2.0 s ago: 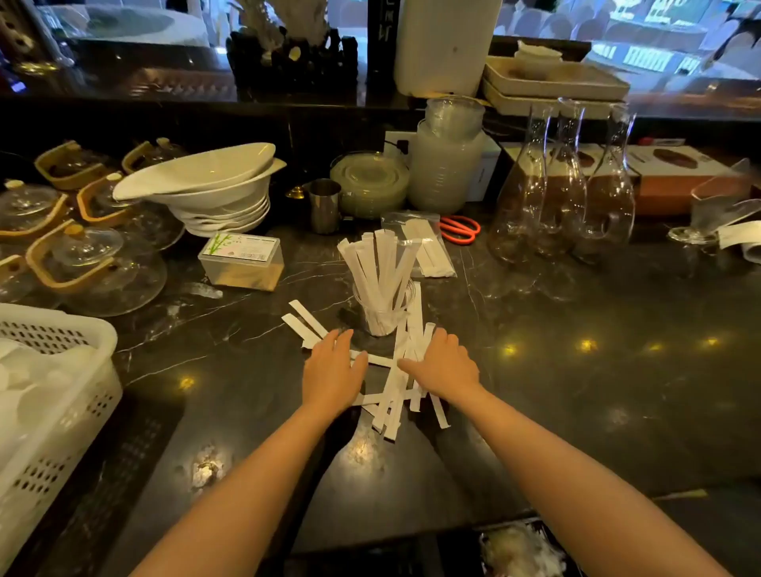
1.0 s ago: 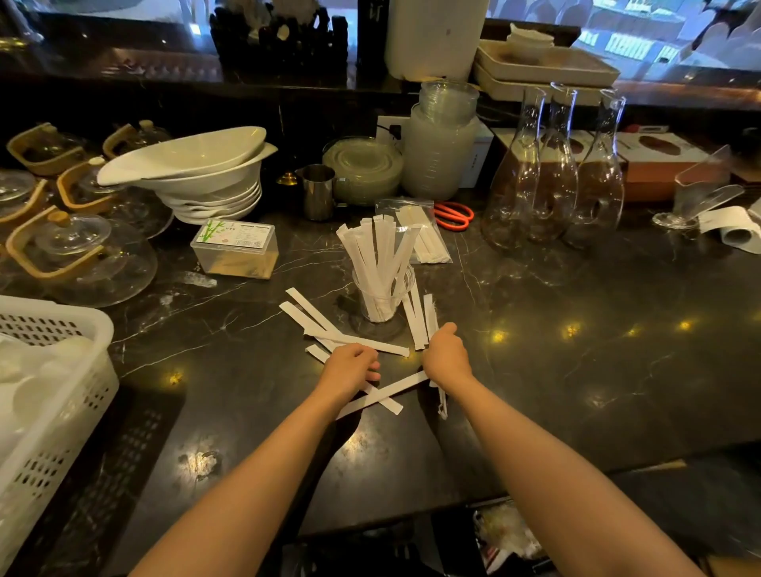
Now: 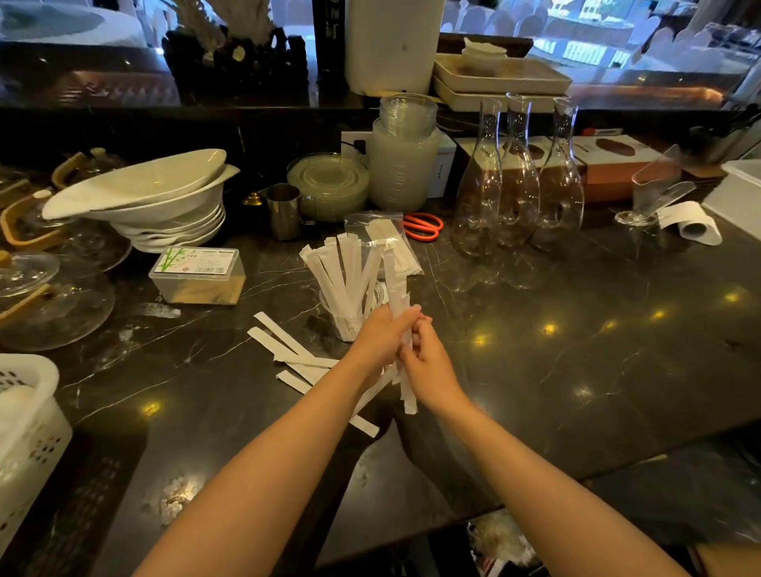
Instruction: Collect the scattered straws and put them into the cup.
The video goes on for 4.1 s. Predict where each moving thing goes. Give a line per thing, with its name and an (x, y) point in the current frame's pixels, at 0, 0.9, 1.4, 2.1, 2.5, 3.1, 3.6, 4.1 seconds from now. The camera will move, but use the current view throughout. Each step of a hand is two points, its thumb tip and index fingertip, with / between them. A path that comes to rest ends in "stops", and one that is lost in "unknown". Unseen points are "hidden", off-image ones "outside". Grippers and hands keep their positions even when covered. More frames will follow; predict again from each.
bunch of paper-wrapped straws: (402, 330) (291, 303) (214, 350) (229, 398) (212, 418) (239, 393) (278, 343) (304, 352)
left hand: (417, 303)/(427, 312) (282, 267)/(299, 282) (211, 305)/(226, 316) (225, 358)/(243, 370) (214, 373)/(221, 384) (266, 347)/(266, 356) (319, 334)/(304, 319) (328, 341)/(325, 330)
right hand: (395, 333)/(390, 313) (316, 392)/(307, 392) (314, 356)/(321, 352) (286, 369)/(291, 329) (291, 390)/(306, 349) (264, 339)/(277, 342) (286, 324)/(280, 337) (301, 364)/(293, 340)

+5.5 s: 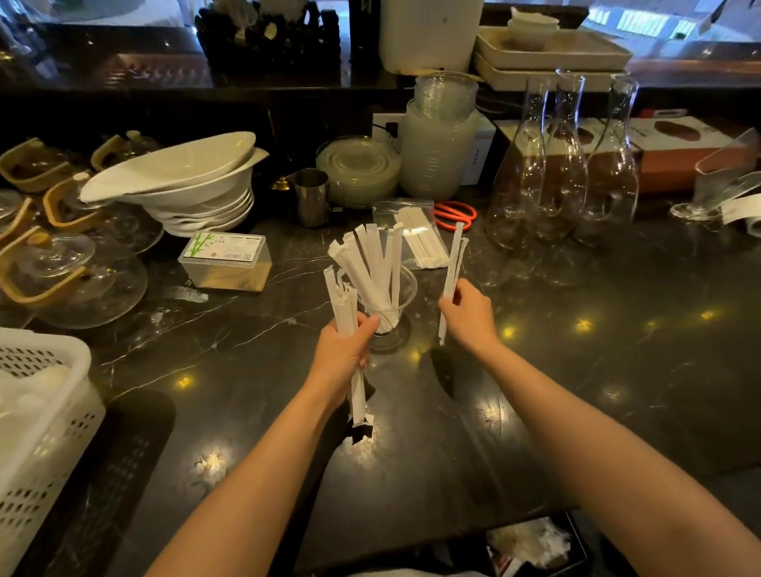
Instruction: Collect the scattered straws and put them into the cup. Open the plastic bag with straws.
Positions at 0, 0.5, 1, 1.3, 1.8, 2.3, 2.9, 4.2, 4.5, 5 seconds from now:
bunch of paper-wrapped straws: (351, 343) (357, 334) (356, 332) (358, 331) (368, 310) (384, 238) (379, 267) (380, 275) (381, 268) (381, 268)
left hand: (378, 317)/(368, 333) (384, 324)/(380, 313) (386, 331)/(379, 312) (373, 289)/(376, 282) (396, 297)/(394, 266) (403, 221)/(400, 211) (380, 264)/(381, 248) (360, 249)/(361, 221) (344, 209)/(335, 183) (359, 217)/(356, 212)
right hand: (441, 295)/(440, 299) (363, 360)/(354, 352) (343, 337)/(335, 314) (331, 355)/(337, 323) (348, 307)/(336, 300) (366, 231)/(360, 236) (363, 275)/(375, 278) (393, 235)/(385, 226) (424, 201)/(421, 196) (427, 224)/(442, 221)

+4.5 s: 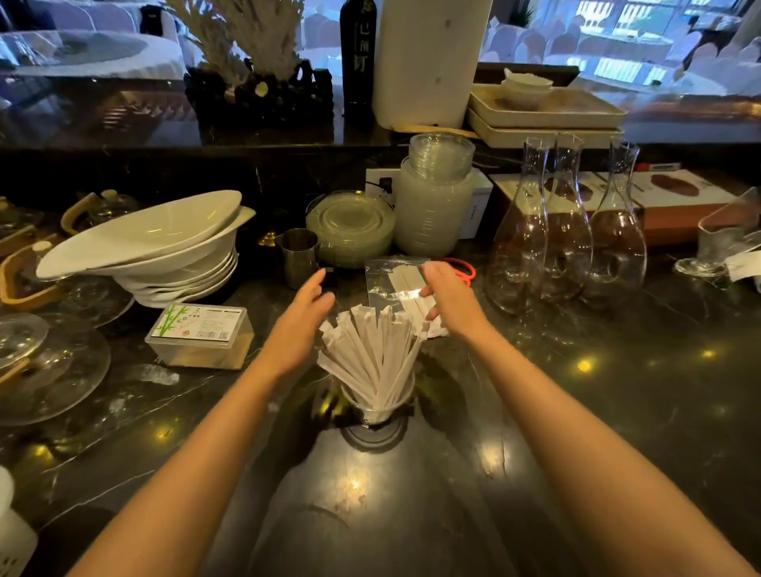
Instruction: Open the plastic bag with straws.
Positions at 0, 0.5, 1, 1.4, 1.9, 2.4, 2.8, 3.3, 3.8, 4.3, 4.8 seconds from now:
clear plastic zip bag: (404, 295) (407, 295) (406, 300) (410, 283) (401, 181) (308, 333) (290, 427) (282, 439) (271, 465) (281, 480) (294, 484)
small bundle of paper-wrapped straws: (415, 297) (417, 299) (416, 304) (416, 287) (406, 196) (310, 347) (294, 446) (278, 462) (271, 509) (286, 523) (301, 526)
left hand: (333, 292)/(324, 260) (351, 282)/(348, 274) (376, 286)/(376, 291) (380, 264)/(384, 268) (353, 164)/(361, 170) (240, 319)/(250, 334) (242, 406)/(251, 419) (252, 385)/(245, 401) (303, 421)/(317, 459) (289, 430)/(296, 476) (305, 434)/(301, 493)
right hand: (421, 277)/(418, 267) (425, 289)/(441, 289) (418, 281)/(426, 289) (430, 269)/(435, 276) (442, 178)/(445, 187) (341, 310)/(360, 293) (325, 390)/(322, 392) (292, 454)/(315, 460) (256, 488)/(257, 493) (254, 462)/(270, 481) (289, 457)/(307, 479)

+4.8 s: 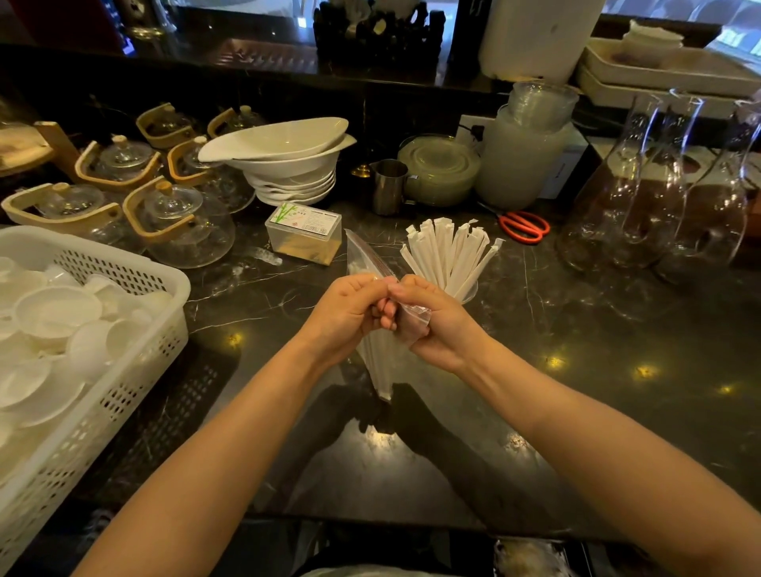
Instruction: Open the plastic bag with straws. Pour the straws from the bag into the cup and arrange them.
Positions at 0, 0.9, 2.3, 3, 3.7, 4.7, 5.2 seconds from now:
clear plastic zip bag: (380, 315) (386, 323) (377, 306) (403, 220) (464, 199) (476, 139) (477, 95)
small bundle of paper-wrapped straws: (378, 351) (386, 336) (372, 317) (387, 216) (442, 258) stops
left hand: (395, 281)/(393, 306) (371, 303)/(363, 329) (338, 329)/(396, 364) (398, 194)/(403, 185) (469, 181)/(475, 170) (443, 147)/(453, 148) (430, 87)/(445, 92)
right hand: (383, 289)/(397, 301) (406, 280)/(409, 270) (382, 263)/(362, 266) (427, 228)/(442, 178) (457, 220)/(473, 184) (499, 164)/(515, 146) (502, 107)/(516, 102)

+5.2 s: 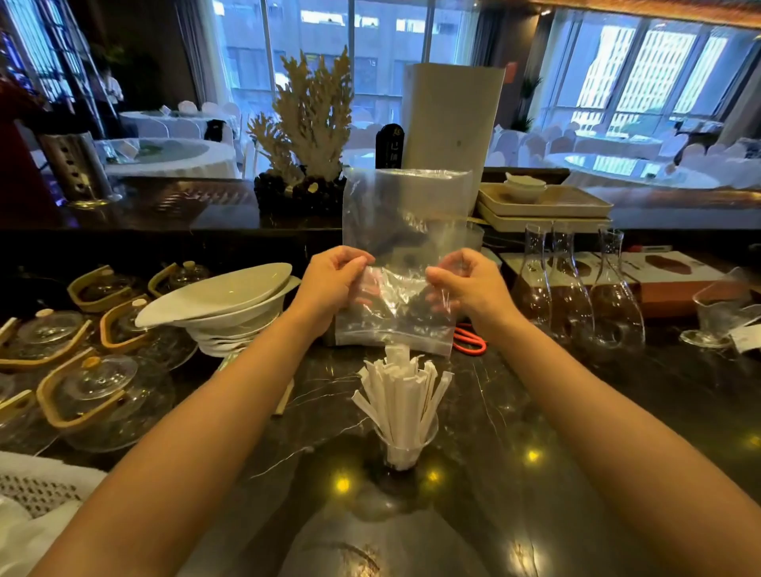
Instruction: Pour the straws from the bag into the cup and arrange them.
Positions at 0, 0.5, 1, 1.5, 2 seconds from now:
clear plastic zip bag: (402, 262) (379, 307) (424, 265) (436, 292) (418, 360)
left hand: (361, 257)/(375, 260) (335, 298)/(312, 266) (390, 255)/(396, 246) (398, 238)/(401, 254) (388, 321)/(389, 314)
right hand: (424, 270)/(435, 267) (413, 298)/(434, 276) (481, 264)/(453, 249) (467, 261)/(465, 272) (446, 343)/(442, 336)

